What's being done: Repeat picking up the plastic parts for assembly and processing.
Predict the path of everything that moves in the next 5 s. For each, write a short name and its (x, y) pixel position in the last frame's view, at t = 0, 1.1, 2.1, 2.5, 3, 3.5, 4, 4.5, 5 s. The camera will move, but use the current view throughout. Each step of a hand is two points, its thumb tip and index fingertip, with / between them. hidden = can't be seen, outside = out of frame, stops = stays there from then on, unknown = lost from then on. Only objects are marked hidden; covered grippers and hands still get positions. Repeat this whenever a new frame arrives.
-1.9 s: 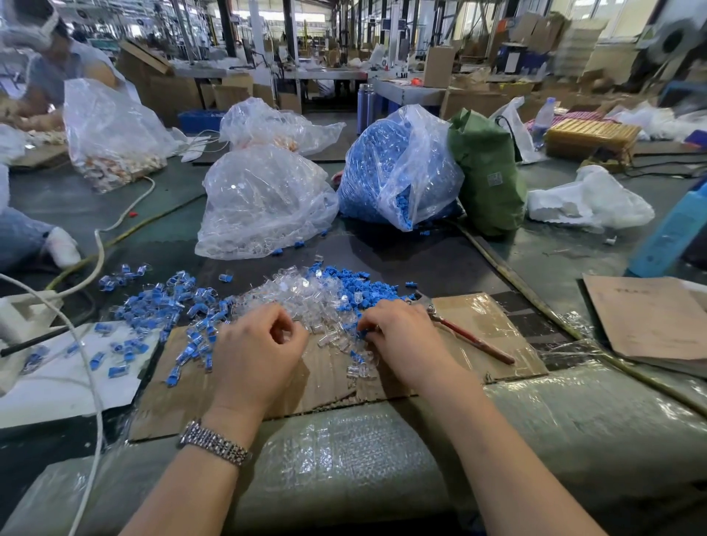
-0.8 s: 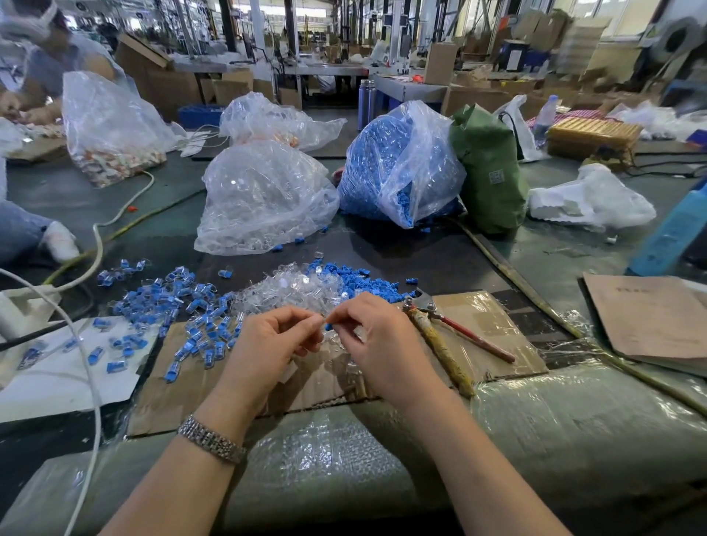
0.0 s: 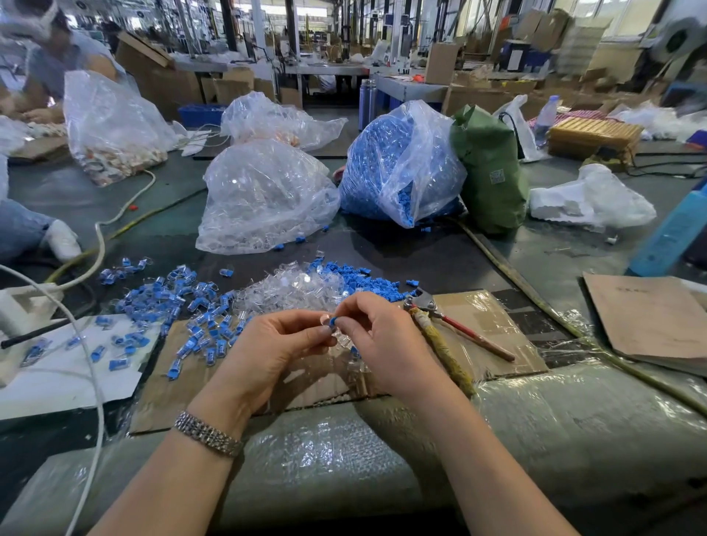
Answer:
pliers with red and yellow handles: (444, 325) (378, 324) (360, 336) (431, 317) (453, 326) (453, 326) (453, 326) (453, 326) (431, 326)
small blue plastic insert: (333, 323) (315, 301) (319, 303) (253, 321) hidden hidden hidden hidden hidden
small clear plastic housing: (326, 320) (315, 309) (319, 310) hidden hidden hidden hidden hidden hidden
small blue plastic insert: hidden hidden hidden hidden hidden (358, 307) (334, 313) (335, 321) (328, 311)
left hand: (327, 336)/(334, 323) (313, 317)/(315, 301) (318, 317)/(317, 308) (257, 316)/(258, 297) (338, 331)/(333, 329) (328, 332)/(330, 318) (326, 324)/(335, 311) (329, 329)/(335, 314) (320, 323)/(327, 309)
right hand: (337, 319)/(334, 320) (372, 337)/(378, 348) (333, 325)/(363, 355) (408, 322)/(437, 314) (378, 303)/(366, 306) (358, 304)/(360, 307) (336, 310)/(337, 308) (339, 319)/(339, 321) (422, 333)/(443, 327)

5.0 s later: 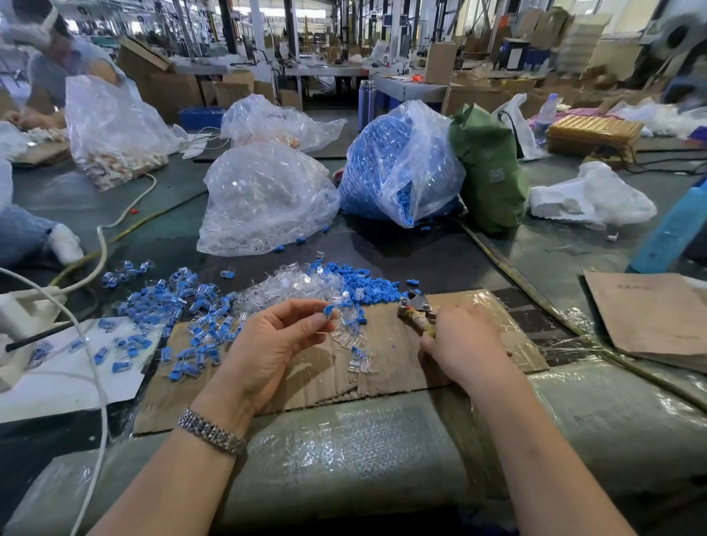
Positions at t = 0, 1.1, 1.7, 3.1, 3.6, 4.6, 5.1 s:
pliers with red and yellow handles: (431, 325) (351, 339) (431, 316) (449, 324) stops
left hand: (320, 323)/(327, 309) (320, 320)/(321, 307) (257, 316)/(263, 305) (332, 328)/(338, 317) (325, 328)/(330, 326) (328, 336)/(326, 325) (320, 325)/(321, 315)
right hand: (422, 333)/(443, 326) (329, 337)/(354, 366) (413, 322)/(443, 317) (364, 313)/(363, 311) (362, 313)/(360, 313) (361, 314)/(361, 313) (356, 303)/(353, 302)

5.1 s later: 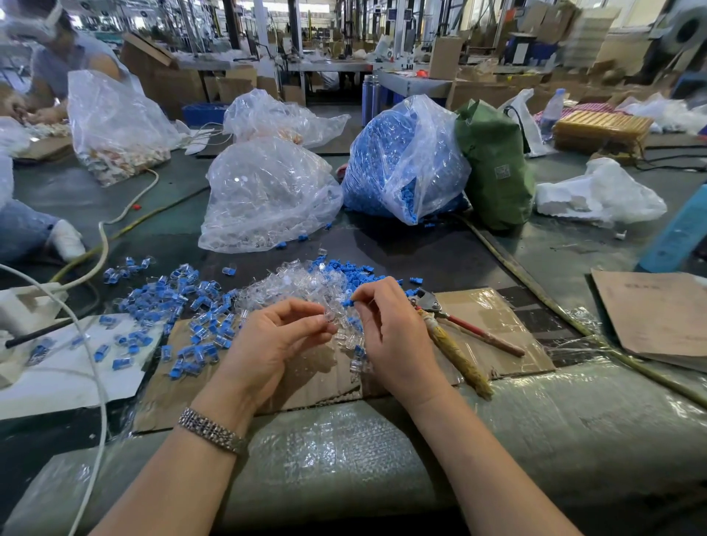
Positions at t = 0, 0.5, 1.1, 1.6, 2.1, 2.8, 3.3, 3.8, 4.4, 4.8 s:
pliers with red and yellow handles: (451, 324) (451, 324) (451, 324) (430, 312) (358, 330) (344, 334) (429, 316) (457, 329) stops
small blue plastic insert: (347, 302) (337, 315) (335, 314) (329, 308) (320, 299) (322, 305) hidden hidden hidden hidden
small blue plastic insert: hidden hidden hidden hidden hidden hidden hidden hidden (370, 309) (342, 308)
left hand: (322, 324)/(323, 314) (327, 325)/(338, 313) (325, 324)/(336, 312) (321, 320)/(330, 307) (318, 307)/(322, 294) (322, 315)/(325, 302) (260, 311)/(264, 294) (342, 340)/(345, 331) (338, 336)/(336, 319) (328, 324)/(332, 306)
right hand: (360, 301)/(356, 301) (349, 307)/(345, 310) (382, 287)/(389, 266) (422, 318)/(437, 331) (346, 344)/(356, 354) (327, 334)/(352, 363) (417, 320)/(448, 313) (366, 321)/(351, 319) (376, 311)/(371, 310) (352, 306)/(350, 302)

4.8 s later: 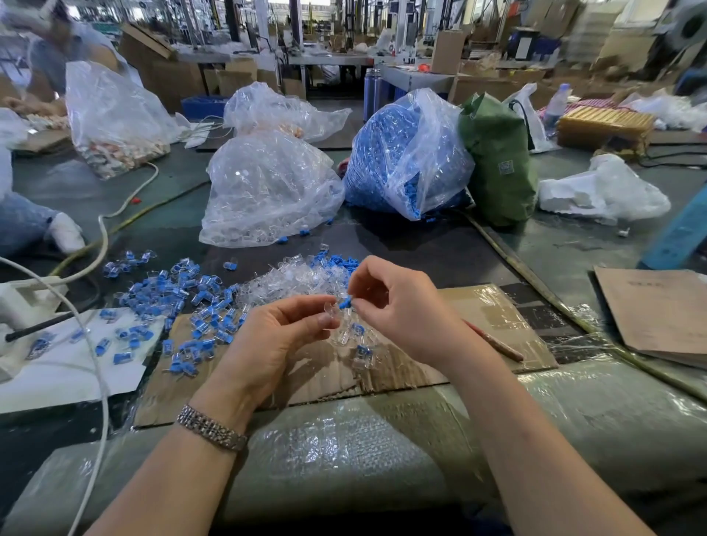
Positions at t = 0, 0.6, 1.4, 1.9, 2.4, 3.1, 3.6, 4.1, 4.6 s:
pliers with red and yellow handles: (478, 330) (478, 330) (417, 315) (365, 330) (360, 330) (435, 315) (468, 330) stops
small blue plastic insert: (345, 303) (339, 316) (322, 294) (325, 298) (326, 301) hidden hidden hidden hidden
left hand: (330, 319)/(335, 301) (333, 327)/(340, 312) (316, 311)/(318, 296) (321, 311)/(320, 294) (324, 311)/(323, 296) (272, 312)/(281, 306) (354, 337)/(350, 329) (325, 320)/(330, 311) (327, 318)/(330, 305)
right hand: (355, 302)/(353, 297) (346, 310)/(342, 307) (396, 320)/(407, 336) (348, 339)/(359, 358) (338, 330)/(363, 363) (413, 315)/(445, 315) (380, 302)/(369, 305) (378, 301)/(367, 299) (371, 297)/(372, 301)

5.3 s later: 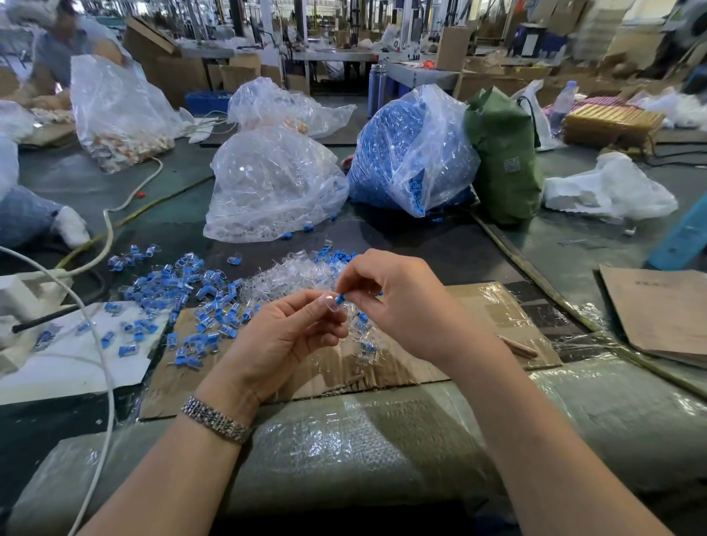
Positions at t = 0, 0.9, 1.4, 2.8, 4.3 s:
pliers with red and yellow handles: (510, 344) (443, 321) (382, 324) (442, 302) (474, 320)
small clear plastic housing: (331, 302) (348, 307) (337, 298) hidden hidden
left hand: (328, 300)/(343, 303) (337, 312)/(346, 302) (331, 305)/(338, 288) (286, 308)/(290, 285) (337, 310)/(342, 303)
right hand: (348, 295)/(339, 293) (438, 334)/(461, 334) (363, 333)/(376, 349) (428, 301)/(463, 287) (378, 297)/(376, 296)

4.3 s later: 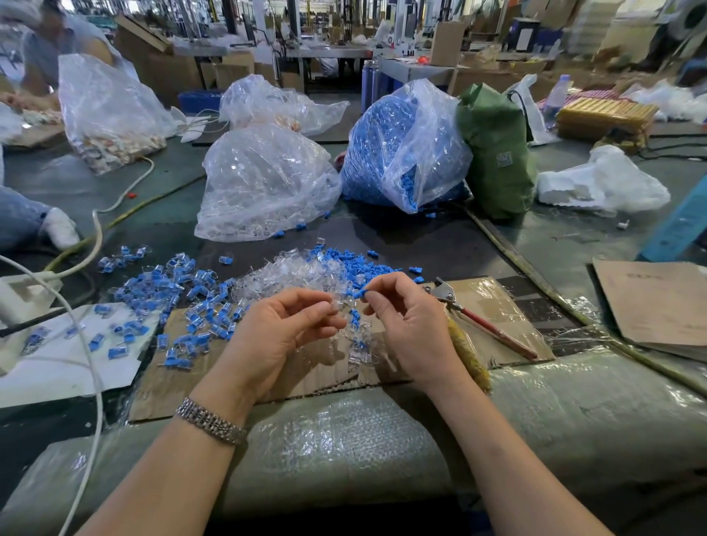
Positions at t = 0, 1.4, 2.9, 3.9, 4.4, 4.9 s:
pliers with red and yellow handles: (464, 316) (442, 302) (354, 324) (413, 290) (433, 358) (433, 358)
small blue plastic insert: (362, 294) (331, 300) (325, 295) hidden hidden hidden
small clear plastic housing: (336, 304) (322, 299) (326, 300) hidden hidden hidden
left hand: (326, 309)/(332, 301) (324, 312)/(330, 301) (322, 309)/(326, 294) (253, 311)/(252, 293) (319, 319)/(324, 307) (324, 320)/(327, 313)
right hand: (367, 294)/(365, 294) (406, 309)/(440, 284) (333, 326)/(355, 350) (394, 289)/(420, 286) (391, 285)/(384, 278) (374, 298)/(369, 297)

